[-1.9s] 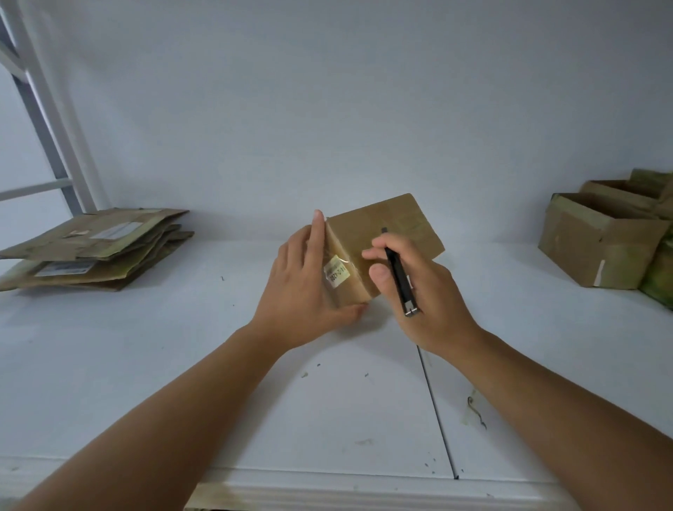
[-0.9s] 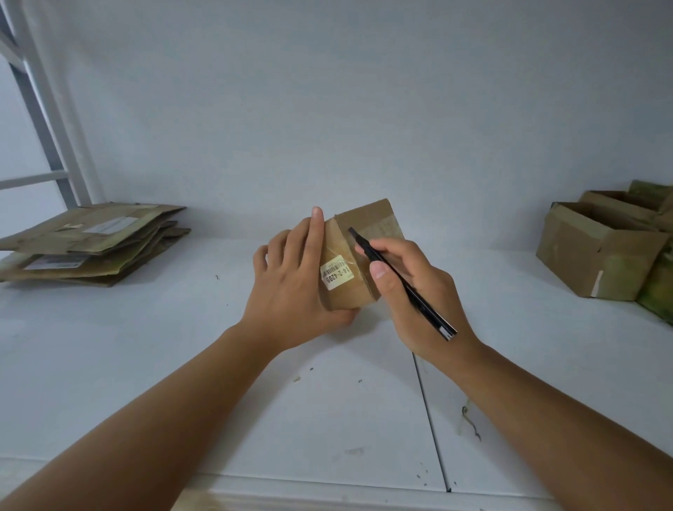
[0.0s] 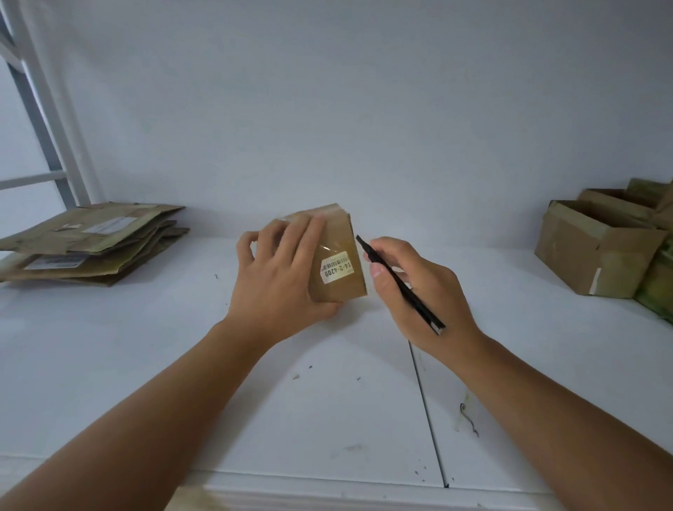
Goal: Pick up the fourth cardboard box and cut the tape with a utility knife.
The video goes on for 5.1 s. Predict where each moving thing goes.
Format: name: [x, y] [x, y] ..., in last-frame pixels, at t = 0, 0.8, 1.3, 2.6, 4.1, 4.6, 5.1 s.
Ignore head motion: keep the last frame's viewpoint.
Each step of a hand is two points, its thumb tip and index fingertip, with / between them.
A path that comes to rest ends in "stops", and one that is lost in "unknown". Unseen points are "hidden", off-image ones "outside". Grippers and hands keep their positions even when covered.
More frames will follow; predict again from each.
small brown cardboard box with barcode labels: [321, 255] [309, 260] [304, 260] [305, 258] [303, 258] [305, 258] [314, 259]
black utility knife: [402, 286] [388, 293] [375, 294] [372, 291] [367, 305] [370, 280] [384, 269]
left hand: [339, 300]/[314, 219] [320, 276]/[325, 245] [319, 269]/[323, 243] [320, 279]/[326, 244] [316, 275]/[321, 243] [322, 275]/[323, 245] [305, 254]/[297, 245]
right hand: [379, 264]/[370, 249] [393, 285]/[368, 277] [371, 294]/[361, 268] [370, 284]/[358, 272] [368, 303]/[357, 298] [368, 279]/[360, 258] [381, 271]/[377, 240]

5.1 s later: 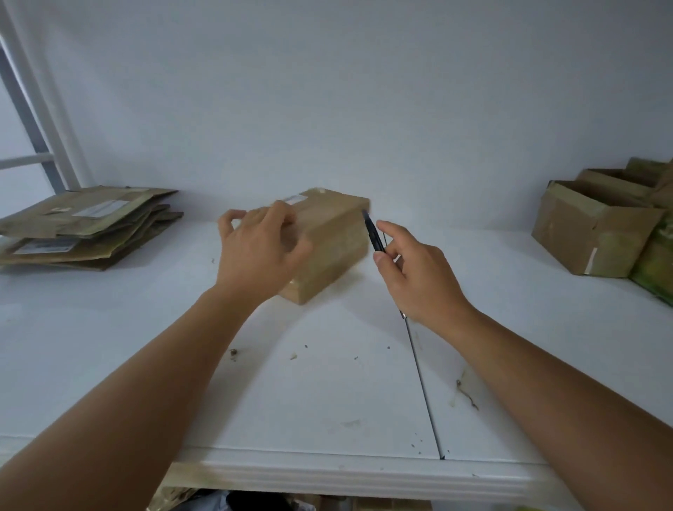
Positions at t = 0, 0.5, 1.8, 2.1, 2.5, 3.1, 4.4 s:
small brown cardboard box with barcode labels: [310, 240] [310, 244] [301, 243] [297, 243] stops
black utility knife: [381, 250] [382, 243] [366, 273] [365, 265] stops
left hand: [301, 234]/[292, 226] [307, 247]/[315, 213] [302, 227]/[307, 217] [308, 226]/[311, 219] [326, 251]/[318, 218] [332, 299]/[318, 212] [335, 286]/[318, 210]
right hand: [379, 252]/[374, 220] [383, 250]/[373, 226] [371, 276]/[348, 251] [376, 270]/[350, 245] [379, 270]/[347, 241] [374, 274]/[346, 248] [362, 264]/[347, 246]

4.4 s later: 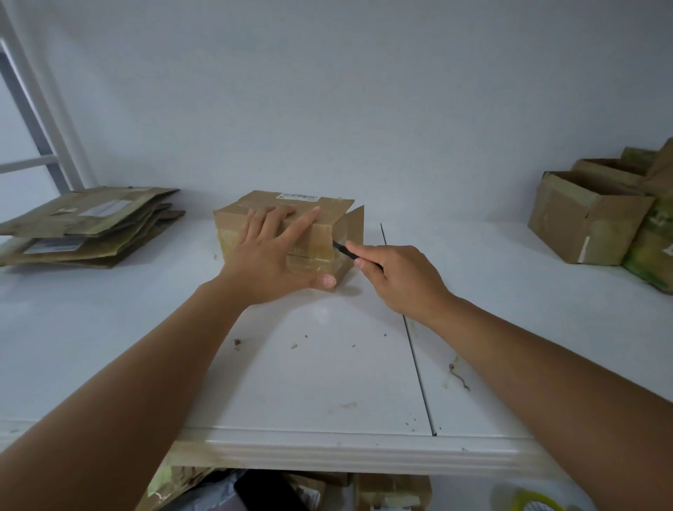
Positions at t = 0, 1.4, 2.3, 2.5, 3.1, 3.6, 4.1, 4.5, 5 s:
small brown cardboard box with barcode labels: [293, 236] [289, 235] [298, 237] [319, 239] [348, 237] [350, 235] stops
black utility knife: [360, 258] [355, 289] [368, 252] [362, 254] [341, 273] [335, 271] [336, 270] [336, 268] [341, 267]
left hand: [333, 277]/[315, 205] [313, 273]/[303, 214] [267, 241]/[268, 213] [264, 248]/[272, 214] [306, 291]/[298, 212] [315, 293]/[313, 208] [318, 290]/[319, 219] [320, 284]/[321, 219] [319, 282]/[320, 218]
right hand: [359, 256]/[344, 239] [367, 285]/[338, 279] [373, 251]/[386, 263] [366, 254]/[382, 266] [352, 278]/[337, 260] [347, 279]/[338, 267] [346, 277]/[336, 262] [346, 279]/[339, 265] [350, 269]/[340, 256]

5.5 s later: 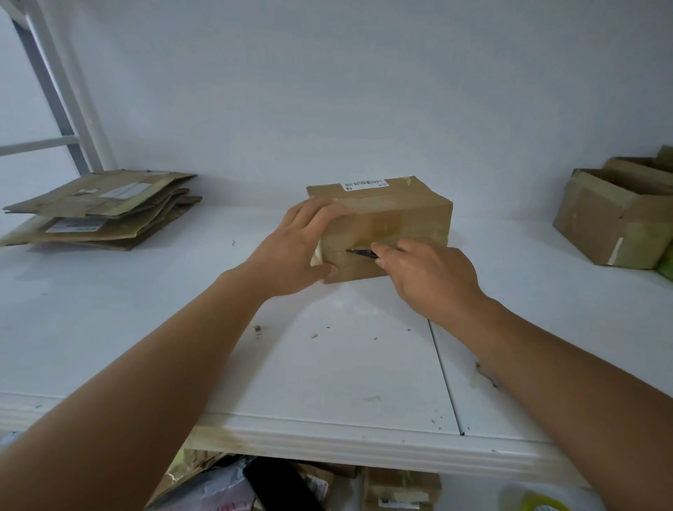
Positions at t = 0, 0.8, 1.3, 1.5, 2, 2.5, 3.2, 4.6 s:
small brown cardboard box with barcode labels: [381, 225] [371, 228] [358, 222] [345, 223] [324, 227] [317, 226] [293, 220] [348, 222]
black utility knife: [371, 254] [376, 252] [409, 241] [395, 245] [381, 250] [400, 248] [406, 242] [418, 221]
left hand: [331, 270]/[345, 206] [312, 254]/[327, 209] [341, 270]/[332, 200] [342, 264]/[319, 198] [347, 256]/[345, 200] [334, 253]/[338, 199] [310, 249]/[300, 190] [298, 235]/[295, 194]
right hand: [382, 258]/[373, 245] [400, 260]/[388, 256] [423, 244]/[430, 258] [410, 247]/[416, 261] [409, 261]/[402, 264] [421, 254]/[417, 258] [415, 241]/[421, 247] [418, 228]/[420, 246]

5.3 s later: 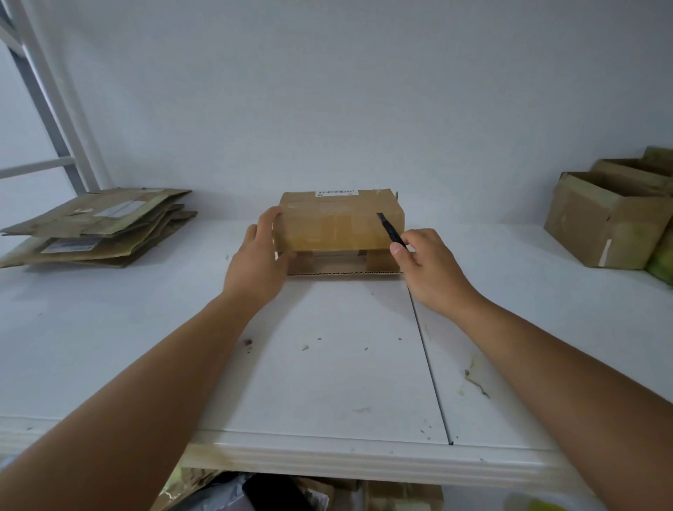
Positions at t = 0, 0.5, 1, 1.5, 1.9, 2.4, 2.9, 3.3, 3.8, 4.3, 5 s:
small brown cardboard box with barcode labels: [340, 233] [348, 229] [351, 230] [339, 237] [344, 236] [347, 238] [347, 240] [350, 240] [354, 242] [330, 225] [347, 259]
black utility knife: [395, 236] [429, 207] [420, 207] [398, 223] [384, 236] [376, 247] [381, 241] [389, 227] [379, 238] [392, 228] [412, 243]
left hand: [290, 251]/[275, 209] [288, 225]/[282, 217] [286, 210]/[283, 213] [274, 212]/[270, 194] [282, 225]/[280, 189] [273, 226]/[281, 187] [312, 228]/[285, 180] [316, 239]/[286, 180] [308, 241]/[289, 180] [272, 238]/[260, 195] [295, 273]/[297, 291]
right hand: [395, 245]/[395, 252] [419, 214]/[420, 226] [419, 216]/[411, 204] [397, 231]/[395, 224] [384, 244]/[386, 251] [382, 254]/[385, 253] [385, 248]/[386, 245] [393, 233]/[396, 229] [385, 246]/[382, 231] [397, 235]/[395, 236] [408, 245]/[418, 261]

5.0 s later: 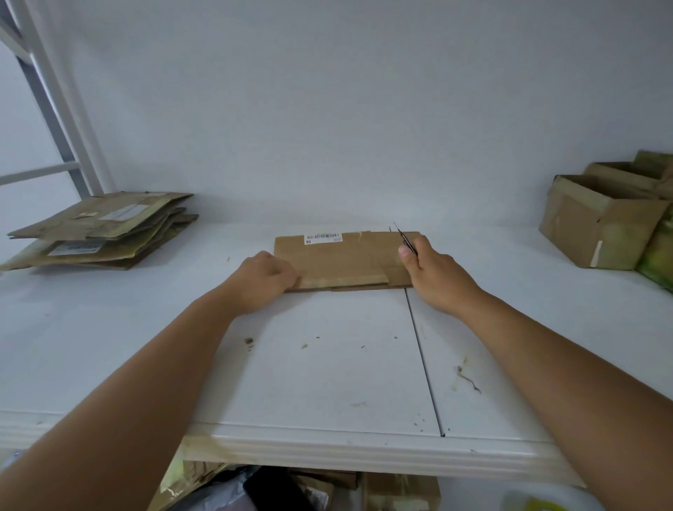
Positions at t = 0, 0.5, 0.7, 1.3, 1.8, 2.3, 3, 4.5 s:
small brown cardboard box with barcode labels: [345, 260] [348, 280] [350, 288] [348, 296] [347, 295] [339, 290] [273, 249] [17, 206]
black utility knife: [408, 244] [387, 268] [382, 272] [391, 269] [394, 273] [408, 266] [355, 202] [188, 203]
left hand: [294, 274]/[297, 291] [318, 283]/[319, 272] [320, 289]/[317, 283] [342, 299]/[334, 268] [342, 305]/[328, 268] [325, 282]/[288, 255] [204, 235]/[170, 203] [17, 230]/outside
right hand: [404, 247]/[413, 262] [384, 272]/[396, 282] [382, 275]/[395, 281] [390, 274]/[402, 283] [394, 278]/[404, 288] [417, 277]/[423, 273] [350, 209]/[366, 216] [179, 208]/[194, 219]

